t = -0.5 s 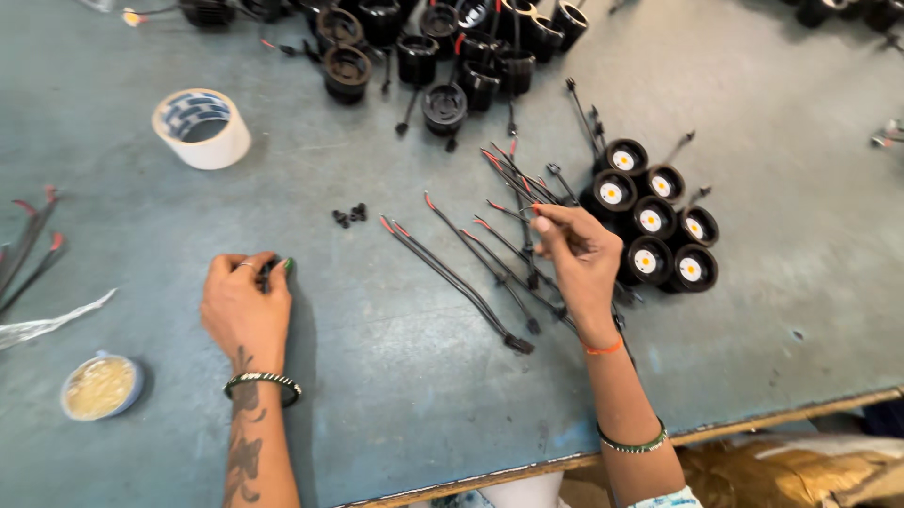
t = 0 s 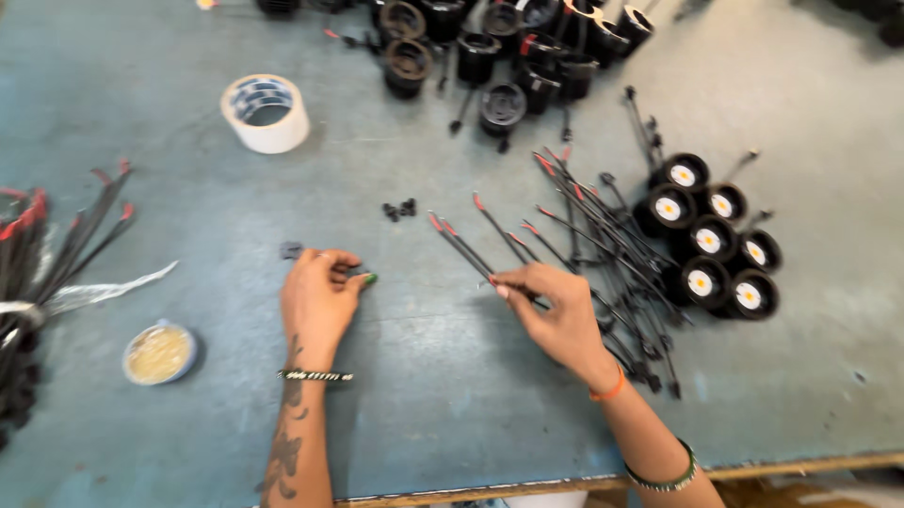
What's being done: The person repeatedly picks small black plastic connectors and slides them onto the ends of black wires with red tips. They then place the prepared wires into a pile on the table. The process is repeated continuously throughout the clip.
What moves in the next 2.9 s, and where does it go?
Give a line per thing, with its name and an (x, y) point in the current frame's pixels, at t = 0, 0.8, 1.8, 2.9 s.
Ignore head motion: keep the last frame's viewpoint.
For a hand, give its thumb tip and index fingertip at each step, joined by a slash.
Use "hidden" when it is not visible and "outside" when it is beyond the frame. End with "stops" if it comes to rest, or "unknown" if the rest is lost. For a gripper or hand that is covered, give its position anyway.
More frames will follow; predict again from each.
small black plastic connector: (346, 270) (468, 297) (476, 294) (479, 307)
black wire with red tip: (528, 294) (521, 317) (527, 326) (526, 314)
left hand: (370, 276)/(354, 264) (471, 308)/(471, 282) (470, 306)/(477, 294) (466, 296)/(476, 294)
right hand: (504, 290)/(498, 279) (492, 298)/(487, 288) (494, 298)/(491, 288) (490, 312)/(488, 305)

